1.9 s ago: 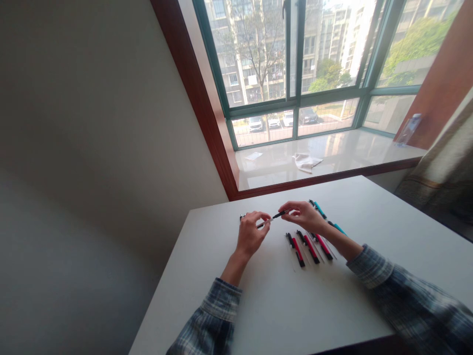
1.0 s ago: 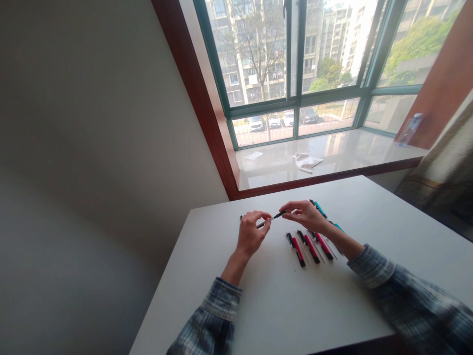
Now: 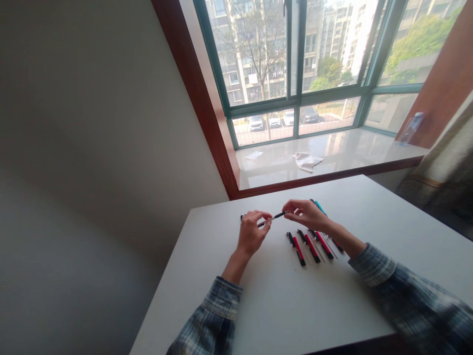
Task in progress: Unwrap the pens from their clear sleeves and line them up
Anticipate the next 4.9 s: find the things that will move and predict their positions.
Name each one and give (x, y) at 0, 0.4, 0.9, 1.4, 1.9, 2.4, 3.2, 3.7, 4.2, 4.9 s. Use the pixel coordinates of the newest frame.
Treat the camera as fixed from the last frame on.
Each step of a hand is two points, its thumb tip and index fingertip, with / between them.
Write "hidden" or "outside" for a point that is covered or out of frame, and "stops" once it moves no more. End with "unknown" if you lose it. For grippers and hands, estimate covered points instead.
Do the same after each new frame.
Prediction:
white and black pen: (271, 219) (272, 220) (272, 219) (272, 217) (272, 218) (270, 217) (268, 209) (266, 209) (263, 214) (254, 231)
left hand: (270, 221)/(273, 220) (271, 221)/(274, 221) (271, 220)/(274, 220) (270, 219)/(274, 219) (271, 219)/(274, 219) (268, 216)/(271, 214) (246, 208)/(246, 197) (257, 212)/(257, 201) (257, 211)/(261, 209) (233, 211)/(237, 203)
right hand: (284, 216)/(282, 212) (283, 215)/(286, 219) (282, 218)/(282, 214) (283, 216)/(283, 214) (282, 216)/(283, 214) (281, 216)/(280, 213) (284, 209)/(284, 210) (282, 210)/(283, 211) (277, 222)/(272, 220) (255, 249)/(253, 252)

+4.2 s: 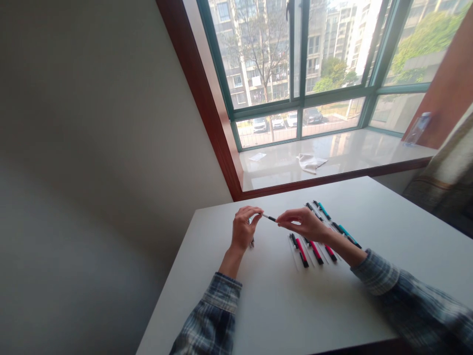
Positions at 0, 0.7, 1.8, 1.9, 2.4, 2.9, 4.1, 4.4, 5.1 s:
white and black pen: (267, 217) (255, 236) (252, 229) (259, 220) stops
left hand: (261, 214)/(265, 212) (237, 213)/(241, 206) (239, 216)/(245, 206) (239, 215)/(244, 205) (239, 213)/(243, 205) (236, 217)/(240, 211) (239, 211)/(240, 228) (234, 211)/(236, 227) (240, 216)/(239, 234)
right hand: (281, 226)/(276, 224) (259, 252)/(257, 255) (260, 241)/(252, 231) (263, 238)/(254, 226) (270, 235)/(259, 222) (270, 239)/(259, 230) (276, 336)/(270, 339) (281, 336)/(276, 338) (288, 329)/(273, 308)

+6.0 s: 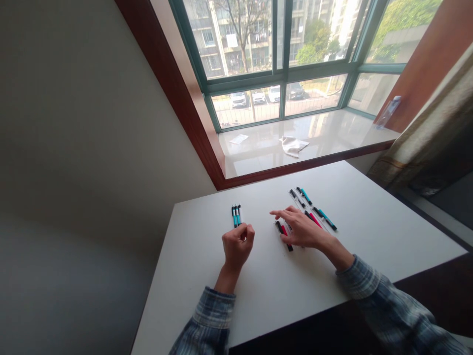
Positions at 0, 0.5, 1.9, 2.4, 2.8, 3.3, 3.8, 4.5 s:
black pen grip section: (279, 227) (271, 225) (258, 221) (257, 221) (253, 220) (243, 220) (254, 225) (257, 226)
left hand: (249, 226)/(245, 243) (259, 228)/(257, 230) (262, 226)/(260, 220) (260, 226)/(259, 220) (255, 224)/(252, 218) (245, 224)/(245, 219) (255, 227)/(256, 223) (258, 228)/(261, 225)
right hand: (285, 234)/(269, 213) (274, 233)/(266, 215) unknown

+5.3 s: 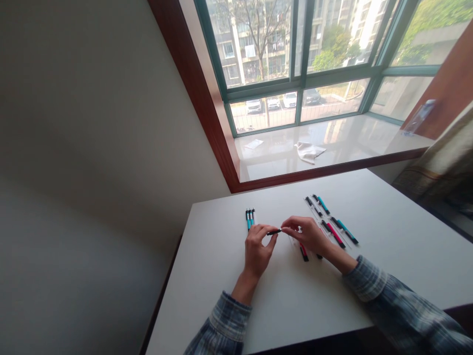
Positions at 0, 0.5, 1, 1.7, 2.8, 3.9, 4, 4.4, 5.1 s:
black pen grip section: (274, 232) (275, 232) (275, 233) (275, 229) (264, 234) stops
red pen barrel: (304, 252) (304, 252) (304, 252) (304, 252) (303, 250) (273, 249) stops
left hand: (276, 233)/(279, 231) (277, 234)/(280, 231) (278, 234)/(280, 231) (278, 233)/(275, 224) (271, 240)/(266, 234) (272, 244)/(272, 235) (273, 245)/(273, 235) (275, 245)/(274, 237) (275, 245)/(270, 235)
right hand: (283, 230)/(283, 231) (284, 231)/(283, 230) (285, 230)/(284, 232) (282, 236)/(282, 237) (311, 266)/(290, 229) (295, 249)/(290, 233) (299, 246)/(296, 238) (294, 242)/(292, 242) (286, 227)/(284, 223)

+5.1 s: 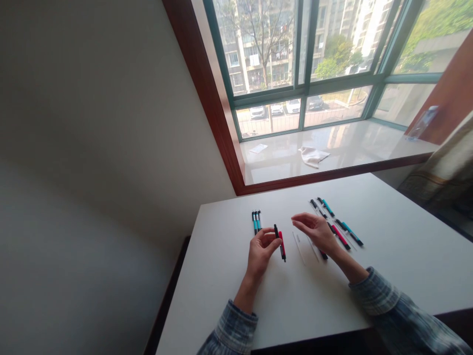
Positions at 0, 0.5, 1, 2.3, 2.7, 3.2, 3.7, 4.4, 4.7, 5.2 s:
black pen grip section: (276, 231) (280, 233) (283, 234) (272, 233) (277, 237) (273, 238) (273, 236) (283, 238) stops
red pen barrel: (282, 246) (281, 243) (282, 242) (276, 245) (280, 247) (278, 245) (278, 245) (285, 255) stops
thin pen refill: (299, 250) (299, 250) (299, 250) (286, 219) (284, 221) (275, 230) (277, 228) (288, 230) stops
small pen spring: (298, 238) (298, 238) (298, 238) (298, 238) (298, 238) (298, 238) (298, 239) (297, 211) (293, 214) (290, 216)
left hand: (283, 239)/(279, 232) (285, 238)/(282, 235) (286, 239)/(285, 235) (277, 239)/(276, 232) (282, 242)/(282, 237) (279, 242)/(278, 237) (280, 242)/(278, 236) (290, 247)/(288, 241) stops
right hand: (294, 223)/(291, 220) (292, 230)/(291, 227) (289, 236)/(285, 227) (292, 228)/(288, 223) (284, 226)/(285, 225) (294, 225)/(292, 224) (298, 240)/(299, 243) (298, 210)/(294, 207) (296, 213)/(293, 209) (294, 218)/(291, 212)

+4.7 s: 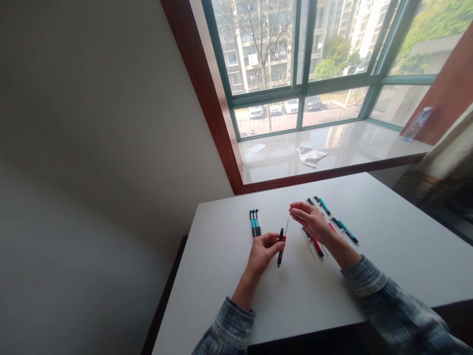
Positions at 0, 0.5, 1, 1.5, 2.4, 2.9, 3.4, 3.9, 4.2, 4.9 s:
black pen grip section: (281, 235) (281, 235) (280, 234) (280, 233) (292, 211) (291, 208) (283, 215) (279, 219) (277, 220) (272, 230)
red pen barrel: (282, 250) (281, 249) (281, 250) (280, 249) (281, 248) (251, 228) (251, 231) (251, 230) (252, 231) (258, 233)
thin pen refill: (287, 227) (287, 226) (285, 226) (284, 226) (286, 227) (263, 217) (265, 222) (265, 224) (265, 226) hidden
small pen spring: (290, 212) (287, 214) (286, 216) (284, 222) hidden hidden hidden hidden hidden hidden
left hand: (287, 244)/(286, 238) (287, 242)/(286, 238) (287, 242)/(285, 237) (286, 241)/(284, 236) (286, 242)/(282, 234) (254, 227)/(256, 225) (254, 230)/(257, 228) (254, 232)/(258, 229) (255, 233)/(259, 230) (261, 235)/(266, 233)
right hand: (292, 210)/(290, 207) (290, 216)/(287, 210) (289, 218)/(286, 212) (285, 226)/(282, 219) (294, 211)/(292, 210) (293, 208)/(290, 207) (290, 212)/(287, 211) (287, 218)/(285, 216) (285, 220)/(282, 218) (278, 230)/(277, 228)

